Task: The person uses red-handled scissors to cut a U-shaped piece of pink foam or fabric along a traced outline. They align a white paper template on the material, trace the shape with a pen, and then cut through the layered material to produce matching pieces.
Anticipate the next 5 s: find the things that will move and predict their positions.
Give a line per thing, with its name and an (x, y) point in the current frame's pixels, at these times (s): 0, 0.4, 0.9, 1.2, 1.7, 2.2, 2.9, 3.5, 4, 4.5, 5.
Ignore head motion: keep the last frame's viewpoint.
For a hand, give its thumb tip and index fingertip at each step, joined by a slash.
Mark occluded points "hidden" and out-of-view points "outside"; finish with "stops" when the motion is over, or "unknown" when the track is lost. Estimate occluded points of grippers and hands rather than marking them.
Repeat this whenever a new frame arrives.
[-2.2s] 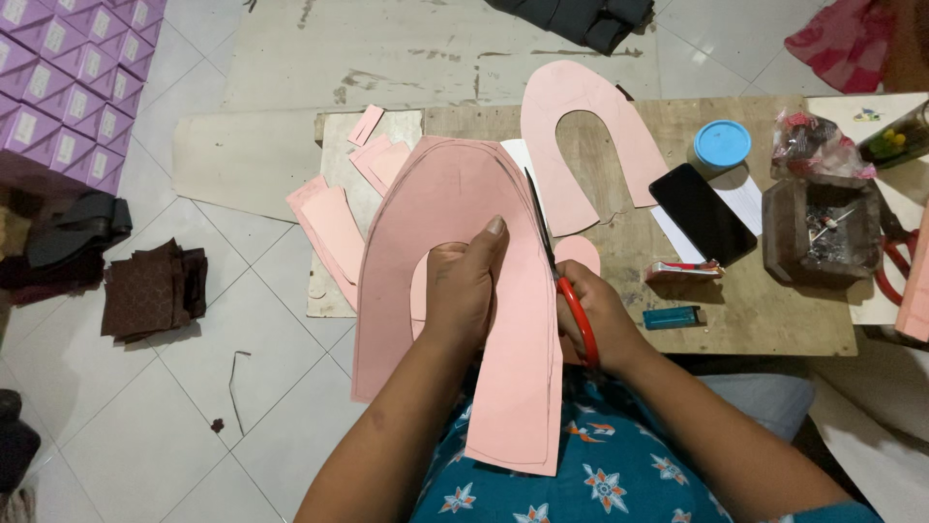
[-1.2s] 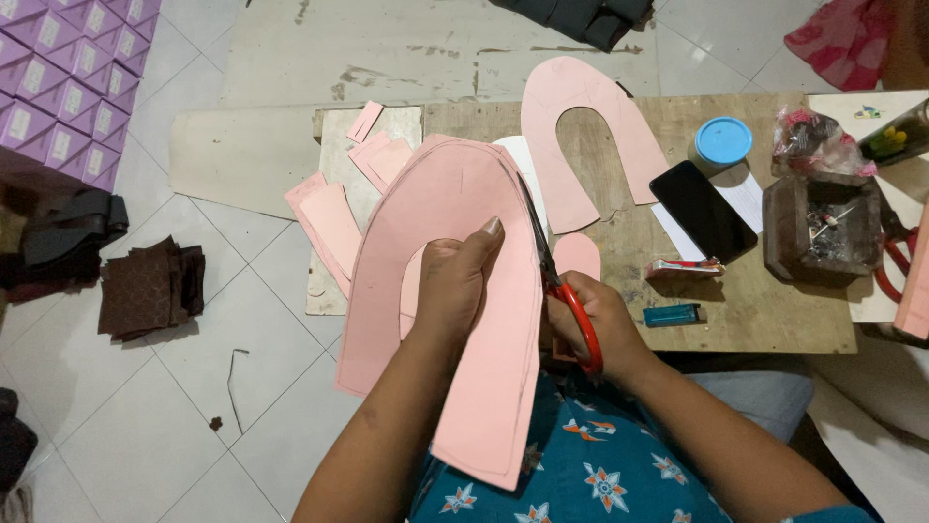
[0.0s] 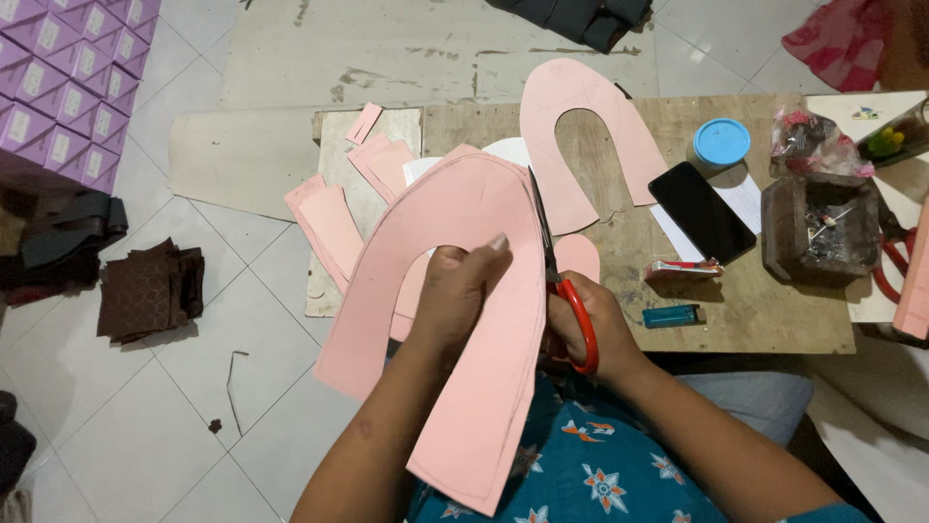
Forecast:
pink U-shaped pattern piece with traced outline: (459, 216) (457, 224) (456, 229) (457, 228) (460, 233) (453, 234) (451, 238) (443, 238) (439, 244) (436, 244) (440, 250)
red-handled scissors: (559, 283) (554, 275) (552, 279) (551, 286) (554, 283) (553, 287) (552, 285) (554, 290) (556, 298) (559, 305) (558, 306)
left hand: (501, 242)/(502, 271) (496, 241)/(498, 267) (495, 246)/(507, 271) (493, 244)/(496, 280) (496, 249)/(498, 269) (490, 247)/(495, 261) (486, 253)/(496, 246) (475, 262)/(488, 253) (469, 268)/(483, 263) (466, 272)/(481, 268) (474, 282)/(490, 281)
right hand: (543, 298)/(542, 307) (544, 297)/(540, 301) (542, 298)/(539, 304) (536, 304)/(535, 313) (543, 298)/(539, 299) (537, 300)/(536, 308) (536, 300)/(534, 306) (533, 308)/(532, 310) (536, 316)/(542, 323) (544, 326)/(552, 333) (536, 328)/(533, 310)

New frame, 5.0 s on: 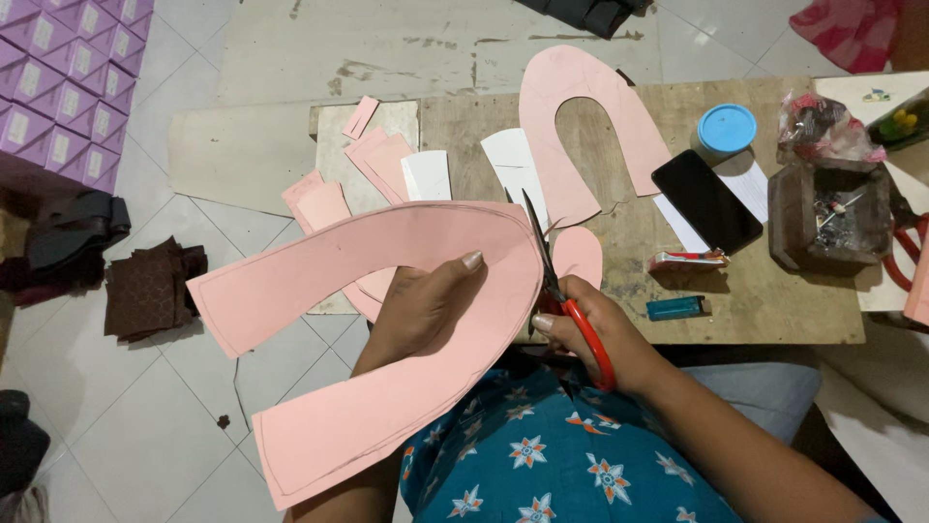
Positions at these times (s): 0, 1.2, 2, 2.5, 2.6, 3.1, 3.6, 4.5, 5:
pink U-shaped pattern piece with traced outline: (440, 245) (440, 254) (437, 249) (436, 246) (435, 246) (439, 237) (494, 249) (477, 209) (470, 209)
red-handled scissors: (560, 299) (564, 308) (559, 301) (560, 299) (560, 300) (559, 293) (574, 279) (568, 290) (569, 291)
left hand: (475, 277)/(491, 276) (467, 288)/(486, 291) (460, 279)/(477, 286) (454, 273)/(472, 281) (451, 273)/(470, 281) (435, 245)/(455, 253) (523, 369)/(530, 379) (481, 223)/(458, 225) (482, 225)/(456, 233)
right hand: (538, 322)/(535, 304) (547, 331)/(539, 312) (542, 325)/(539, 308) (547, 323)/(562, 332) (549, 322)/(562, 332) (551, 315)/(560, 323) (559, 296)/(570, 302) (548, 309)/(553, 303) (550, 310)/(557, 303)

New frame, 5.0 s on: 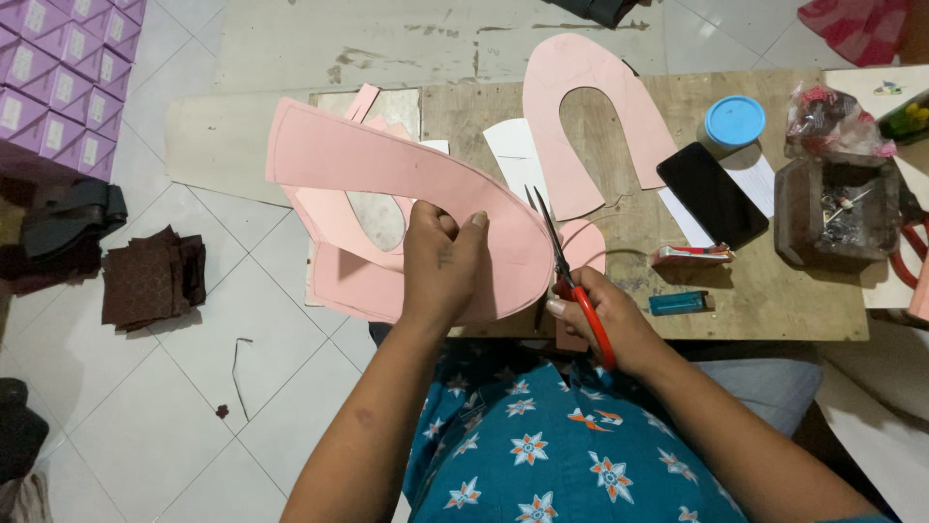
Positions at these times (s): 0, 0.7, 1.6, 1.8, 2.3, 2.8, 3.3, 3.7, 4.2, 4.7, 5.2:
pink U-shaped pattern piece with traced outline: (472, 200) (470, 199) (470, 201) (471, 200) (487, 218) (484, 217) (503, 258) (505, 262) (506, 266) (519, 278) (519, 278)
red-handled scissors: (570, 285) (570, 291) (569, 296) stops
left hand: (483, 217)/(457, 225) (482, 219)/(455, 225) (478, 221)/(449, 229) (475, 218)/(449, 229) (495, 236)/(475, 240) (491, 235)/(473, 238) (490, 231)/(475, 222) (494, 232)/(481, 219) (490, 233)/(480, 223) (507, 246)/(496, 235) (507, 246)/(499, 234)
right hand: (551, 304)/(558, 297) (554, 310)/(563, 315) (554, 316)/(575, 329) (553, 320)/(577, 332) (556, 315)/(561, 311) (553, 316)/(569, 326) (548, 324)/(552, 311) (554, 324)/(558, 322) (554, 327)/(560, 330) (552, 315)/(550, 310) (550, 314)/(556, 323)

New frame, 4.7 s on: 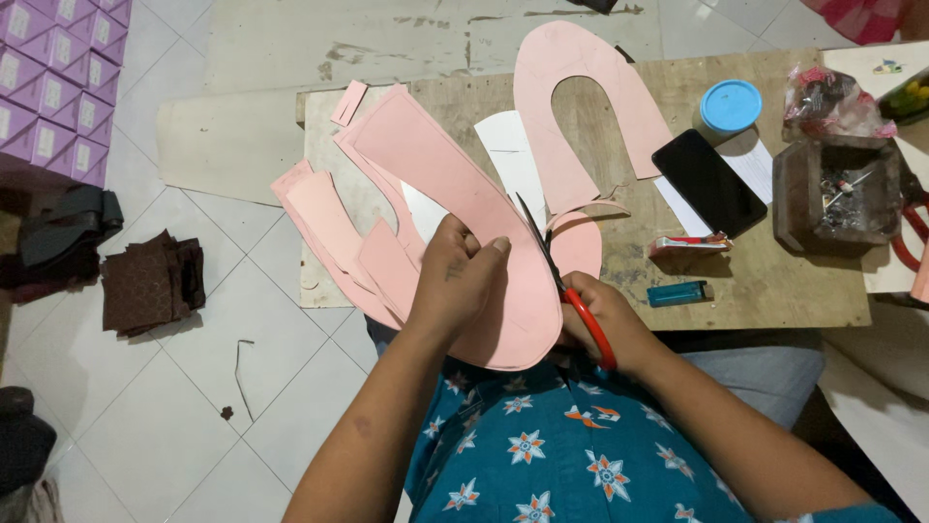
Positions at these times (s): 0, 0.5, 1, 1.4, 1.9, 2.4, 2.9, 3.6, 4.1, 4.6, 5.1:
pink U-shaped pattern piece with traced outline: (515, 273) (515, 274) (505, 268) (515, 271) (515, 275) (513, 277) (516, 286) (524, 300) (523, 298) (535, 311) (535, 315)
left hand: (502, 242)/(491, 230) (502, 241)/(493, 230) (491, 219)/(478, 211) (507, 226)/(496, 196) (505, 228)/(497, 205) (504, 230)/(497, 203) (501, 219)/(492, 196) (514, 233)/(503, 218) (506, 226)/(498, 219) (517, 233)/(511, 215) (518, 236)/(509, 225)

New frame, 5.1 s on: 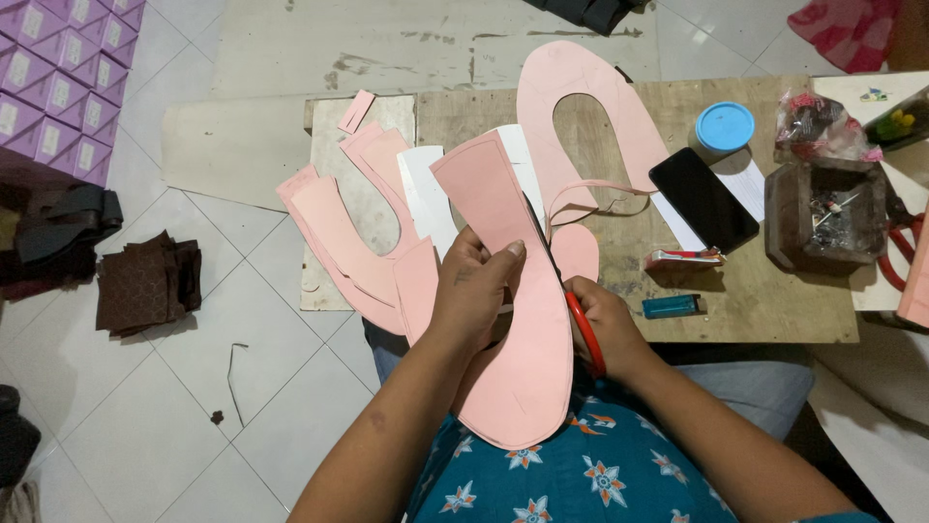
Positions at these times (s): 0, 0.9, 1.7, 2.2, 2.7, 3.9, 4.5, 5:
pink U-shaped pattern piece with traced outline: (533, 324) (536, 332) (541, 343) (538, 343) (546, 355) (544, 358) (549, 369) (549, 372)
red-handled scissors: (566, 292) (565, 282) (568, 286) (564, 283) (568, 283) (566, 289) (557, 262) (557, 264)
left hand: (518, 245)/(509, 235) (506, 226)/(496, 209) (511, 239)/(500, 220) (496, 220)/(488, 205) (508, 229)/(499, 213) (492, 216)/(487, 203) (502, 228)/(499, 211) (501, 229)/(497, 213)
right hand: (549, 312)/(554, 307) (546, 299)/(549, 287) (548, 303)/(555, 296) (544, 297)/(546, 288) (542, 293)/(543, 281) (537, 291)/(544, 285) (531, 277)/(537, 269) (536, 283)/(542, 276)

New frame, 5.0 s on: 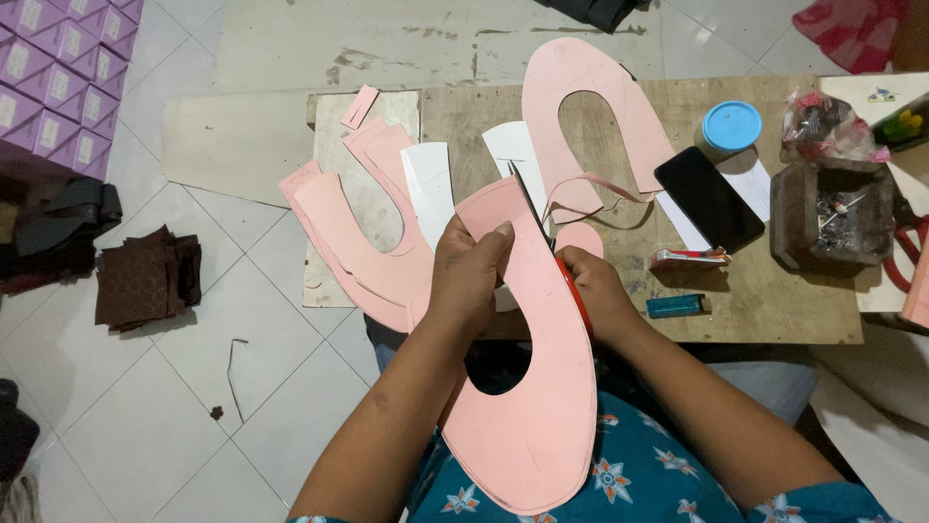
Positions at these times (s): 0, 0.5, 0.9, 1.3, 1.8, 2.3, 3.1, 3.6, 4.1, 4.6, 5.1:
pink U-shaped pattern piece with traced outline: (552, 370) (553, 371) (565, 209) (570, 182) (495, 82) (490, 104) (490, 87) (442, 121) (405, 108) (372, 78) (370, 80)
red-handled scissors: (560, 263) (561, 268) (618, 266) (643, 216) (595, 217) (596, 225) (616, 219) (586, 237) (583, 262) (552, 286) (548, 289)
left hand: (505, 227)/(501, 211) (495, 222)/(497, 219) (371, 204)/(364, 194) (392, 239)/(384, 222) (406, 255)/(405, 229) (426, 276)/(424, 251) (403, 270)/(361, 254) (527, 272)/(513, 225) (505, 247)/(498, 210) (480, 208)/(471, 176) (486, 207)/(472, 176)
right hand: (538, 282)/(545, 274) (538, 282)/(546, 279) (621, 223)/(590, 235) (619, 215)/(599, 219) (564, 229)/(557, 234) (559, 249)/(565, 241) (582, 242)/(581, 241) (558, 268)/(561, 254) (544, 308)/(567, 278) (531, 321)/(541, 295) (527, 321)/(533, 292)

